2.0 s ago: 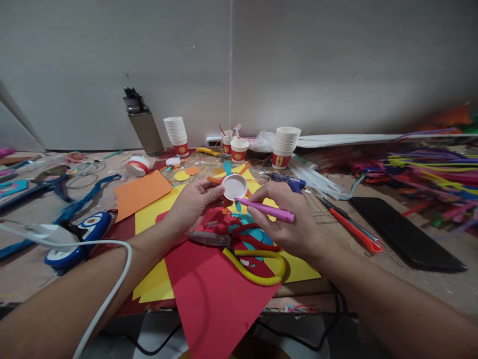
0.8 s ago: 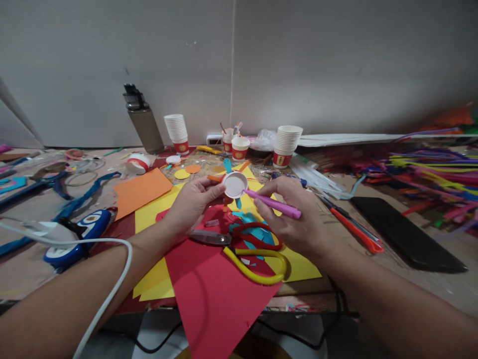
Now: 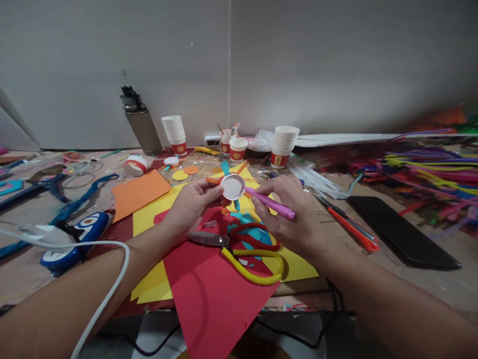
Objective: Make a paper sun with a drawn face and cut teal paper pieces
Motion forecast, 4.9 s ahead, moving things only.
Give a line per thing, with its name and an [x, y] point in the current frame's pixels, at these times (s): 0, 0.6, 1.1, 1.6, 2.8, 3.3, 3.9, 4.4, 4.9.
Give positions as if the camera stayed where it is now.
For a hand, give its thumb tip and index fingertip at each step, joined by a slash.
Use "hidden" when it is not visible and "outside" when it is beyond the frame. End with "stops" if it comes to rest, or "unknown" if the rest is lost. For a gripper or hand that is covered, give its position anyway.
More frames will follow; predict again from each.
paper cup sun with colored rays: [232, 187] [233, 188] [235, 191] [238, 195] [241, 199] [239, 196] [236, 194] [231, 190] [236, 193]
pink marker pen: [270, 203] [271, 203] [270, 202] [270, 204] [265, 211] [273, 205] [272, 187] stops
left hand: [227, 187]/[228, 184] [228, 188]/[229, 186] [229, 190]/[230, 189] [233, 194]/[233, 193] [235, 197]/[237, 196] [231, 193]/[234, 194] [229, 190]/[229, 190] [224, 185]/[222, 189] [227, 189]/[230, 190]
right hand: [256, 199]/[259, 200] [257, 198]/[260, 198] [257, 198]/[260, 198] [256, 199]/[259, 199] [250, 207]/[251, 204] [256, 201]/[258, 197] [256, 185]/[257, 177] [252, 189]/[255, 177] [249, 191]/[254, 180]

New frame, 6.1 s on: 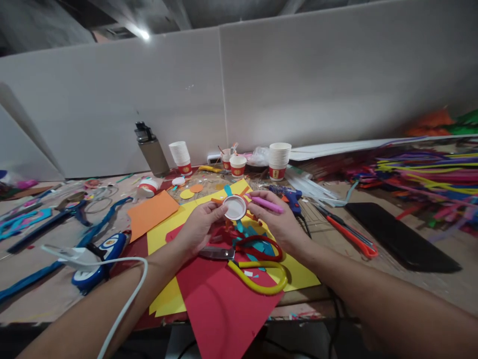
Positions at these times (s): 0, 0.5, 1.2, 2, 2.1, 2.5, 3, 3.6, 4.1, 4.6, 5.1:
pink marker pen: [267, 204] [270, 216] [268, 215] [265, 215] [265, 216] [266, 216] [270, 216] [266, 220] stops
right hand: [248, 204]/[251, 197] [253, 212]/[250, 208] [248, 211]/[247, 208] [245, 212]/[246, 211] [246, 212]/[246, 211] [246, 212]/[247, 211] [250, 213]/[249, 209] [247, 217]/[246, 209] [247, 218]/[246, 213] stops

